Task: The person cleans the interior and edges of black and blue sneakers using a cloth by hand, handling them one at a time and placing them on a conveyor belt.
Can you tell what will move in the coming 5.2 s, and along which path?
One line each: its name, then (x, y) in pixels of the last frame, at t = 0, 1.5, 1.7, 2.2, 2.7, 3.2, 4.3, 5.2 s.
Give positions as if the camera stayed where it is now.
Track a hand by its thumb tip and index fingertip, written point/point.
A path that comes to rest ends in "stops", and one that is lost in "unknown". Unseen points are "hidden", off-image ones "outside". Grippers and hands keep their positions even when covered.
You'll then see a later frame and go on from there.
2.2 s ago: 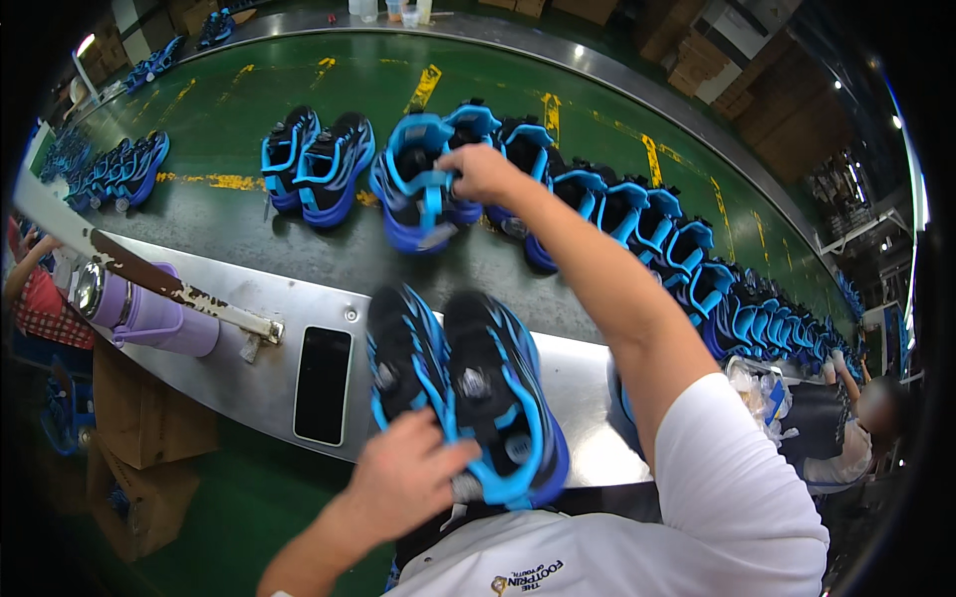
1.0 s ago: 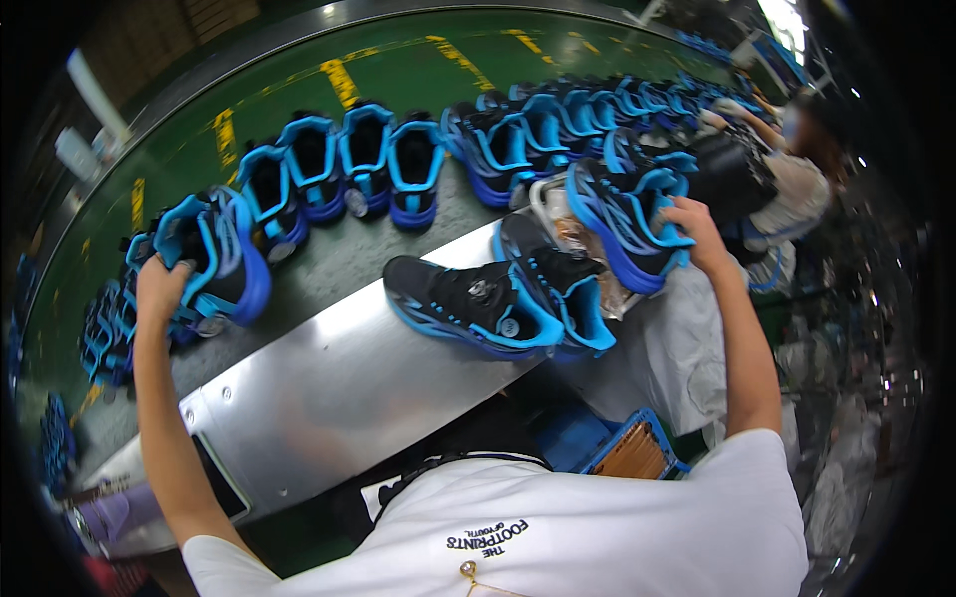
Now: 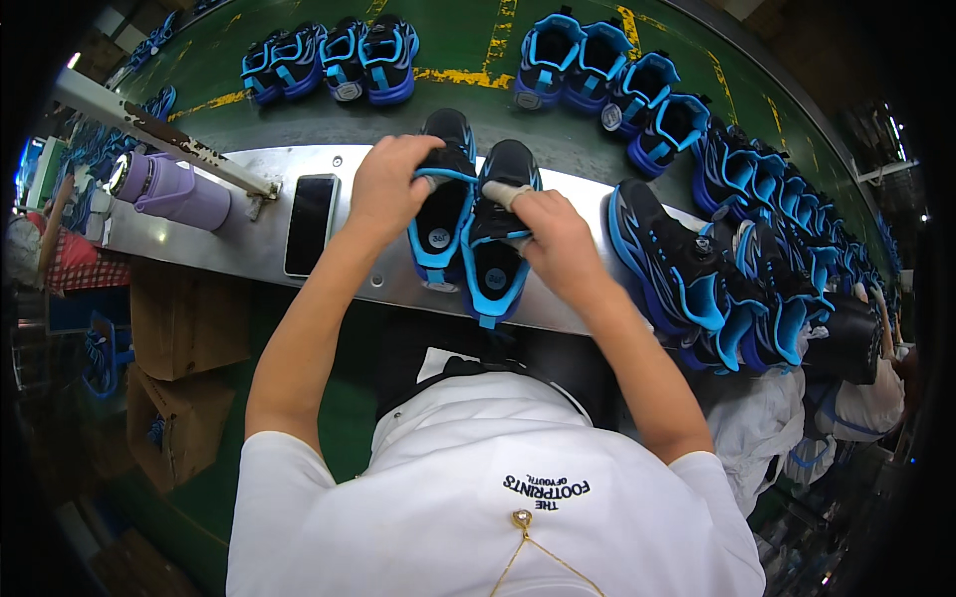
black and blue sneaker: (442, 197) (444, 224) (445, 229) (446, 227) (445, 226) (444, 226) (433, 230) (433, 230)
black and blue sneaker: (500, 227) (510, 235) (510, 240) (514, 239) (516, 242) (514, 241) (518, 230) (521, 229)
left hand: (433, 190)/(441, 146) (451, 242)/(464, 214) (443, 241)/(461, 213) (437, 241)/(459, 204) (437, 244)/(461, 203) (439, 238)/(460, 198) (524, 292)/(539, 274) (528, 299)/(541, 284)
right hand: (521, 248)/(509, 189) (517, 273)/(501, 241) (520, 260)/(506, 226) (524, 260)/(507, 239) (533, 270)/(507, 234) (513, 270)/(498, 235) (523, 262)/(501, 220) (514, 269)/(508, 224)

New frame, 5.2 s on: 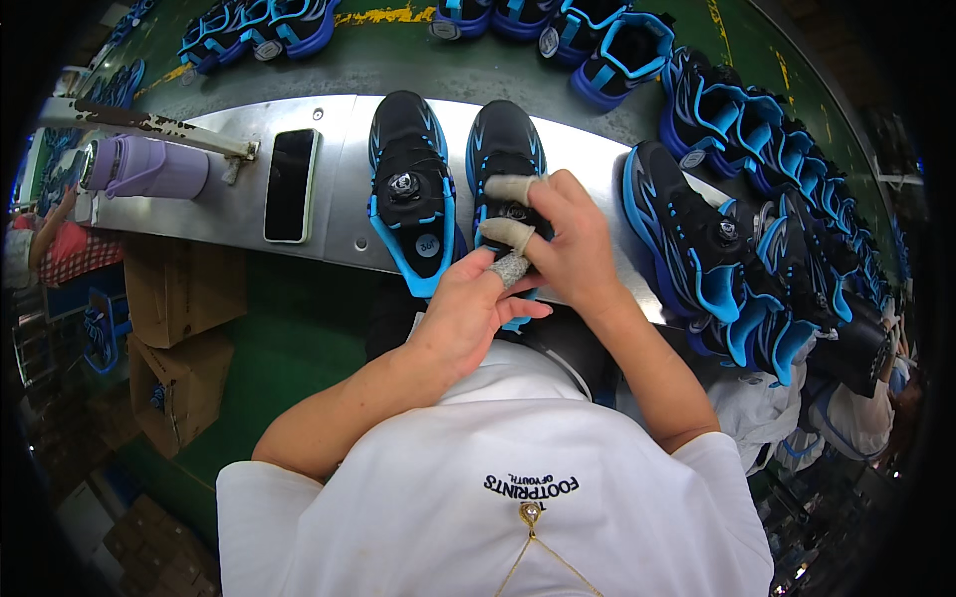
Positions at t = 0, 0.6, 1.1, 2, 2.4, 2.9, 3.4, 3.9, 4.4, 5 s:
black and blue sneaker: (409, 191) (413, 193) (398, 190) (383, 186) (391, 168) (391, 139) (310, 1) (298, 14) stops
black and blue sneaker: (506, 191) (503, 210) (498, 207) (501, 206) (506, 209) (502, 176) (369, 0) (359, 3) stops
black and blue sneaker: (463, 16) (463, 16) (463, 16) (463, 16) (463, 16) outside outside (435, 179) (448, 207) (469, 219)
black and blue sneaker: (521, 18) (521, 18) (521, 18) (521, 18) (521, 18) (521, 2) (564, 19) (522, 174) (541, 198) (545, 224)
left hand: (514, 270)/(532, 251) (405, 203)/(418, 150) (417, 219)/(422, 173) (431, 223)/(425, 174) (414, 249)/(429, 215) (470, 285)/(488, 251) (331, 35)/(354, 17) (426, 225)/(436, 163) (433, 260)/(466, 235) (463, 279)/(489, 262)
right hand: (499, 235)/(493, 183) (541, 142)/(528, 126) (509, 140)/(493, 127) (496, 151)/(483, 140) (469, 33)/(484, 14) (470, 57)/(491, 29) (516, 84)/(532, 57) (559, 273)/(548, 202) (554, 233)/(530, 185) (548, 287)/(541, 272)

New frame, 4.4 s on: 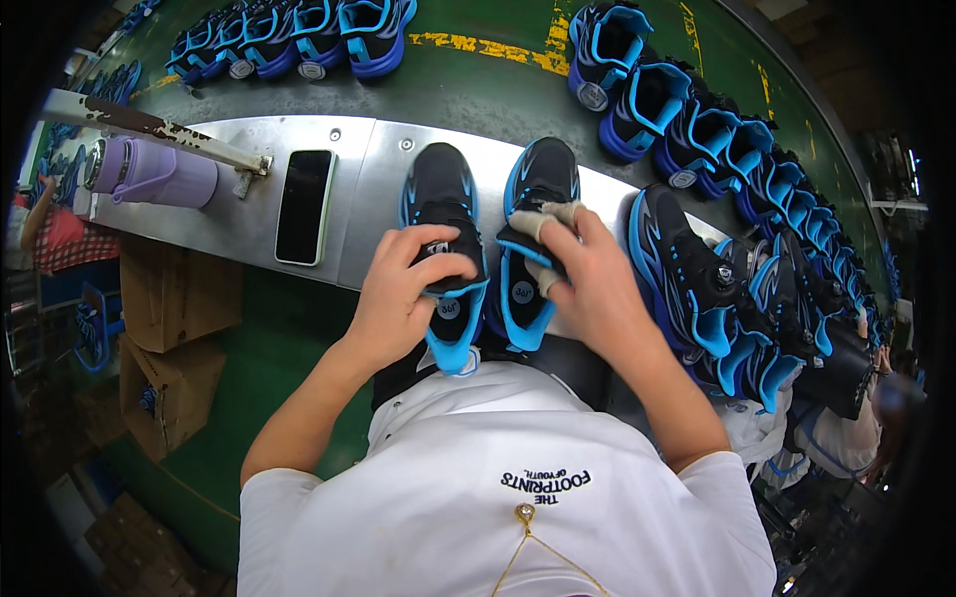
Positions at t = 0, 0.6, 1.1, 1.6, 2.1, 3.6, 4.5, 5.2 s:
black and blue sneaker: (444, 251) (461, 258) (456, 261) (460, 268) (459, 271) (457, 266) (465, 281) (459, 276)
black and blue sneaker: (535, 239) (537, 262) (542, 268) (544, 276) (541, 283) stops
left hand: (426, 292)/(460, 271) (455, 312)/(481, 297) (470, 296)/(485, 270) (445, 290)/(471, 260) (449, 292)/(473, 262) (453, 286)/(467, 237) (455, 298)/(465, 260) (449, 287)/(464, 255)
right hand: (545, 272)/(525, 225) (536, 322)/(531, 308) (527, 320)/(517, 266) (543, 308)/(545, 266) (541, 313)/(533, 284) (541, 312)/(530, 276) (544, 310)/(539, 272) (538, 320)/(531, 279)

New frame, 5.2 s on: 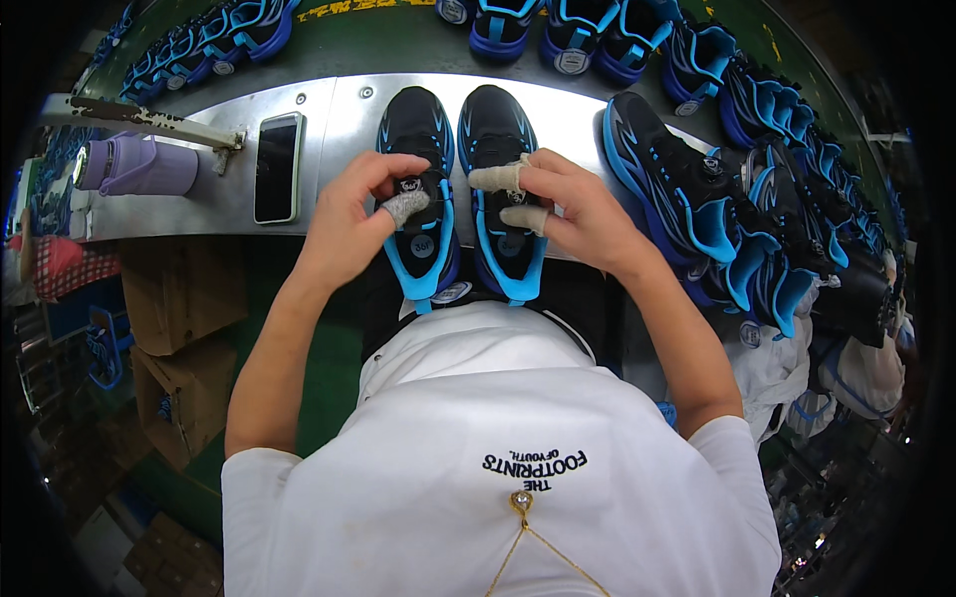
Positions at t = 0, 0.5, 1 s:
left hand: (409, 205)/(419, 171) (515, 244)/(530, 229) (513, 249)/(527, 232)

